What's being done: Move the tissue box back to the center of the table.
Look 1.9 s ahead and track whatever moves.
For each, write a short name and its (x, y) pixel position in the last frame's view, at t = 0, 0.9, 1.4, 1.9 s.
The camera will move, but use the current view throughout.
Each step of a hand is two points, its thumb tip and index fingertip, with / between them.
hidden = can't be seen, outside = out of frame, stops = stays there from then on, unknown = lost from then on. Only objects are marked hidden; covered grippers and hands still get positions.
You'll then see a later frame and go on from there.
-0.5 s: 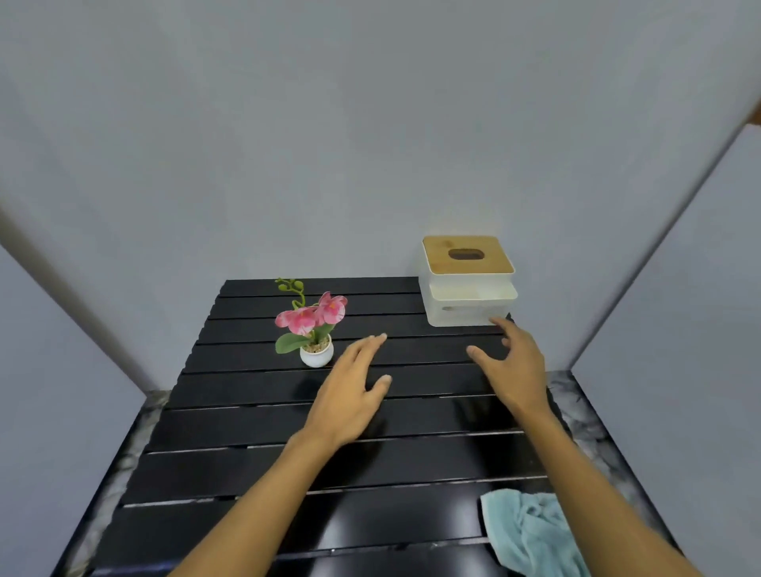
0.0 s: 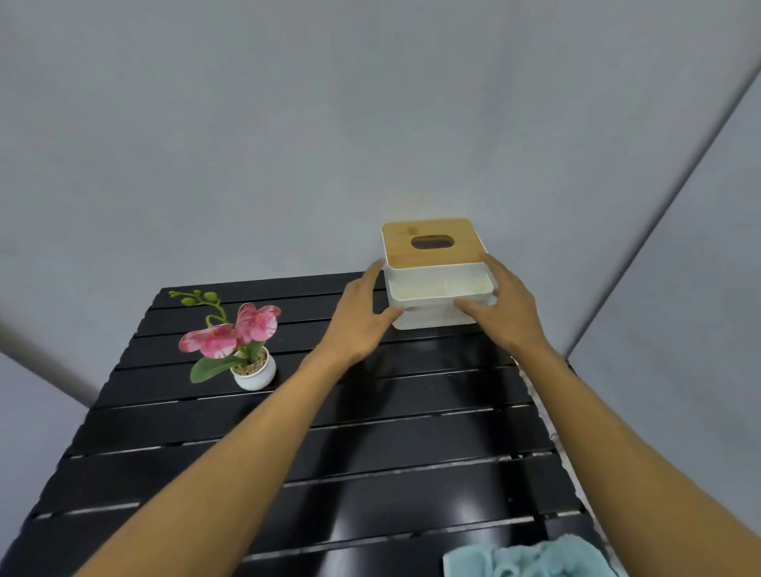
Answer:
white tissue box with wooden lid: (436, 272) (367, 300) (341, 315) (338, 319)
left hand: (404, 305)/(382, 255) (332, 336)/(317, 287) (303, 354)/(293, 305) (296, 358)/(288, 309)
right hand: (456, 298)/(483, 254) (409, 328)/(423, 283) (392, 343)/(400, 296) (392, 347)/(396, 300)

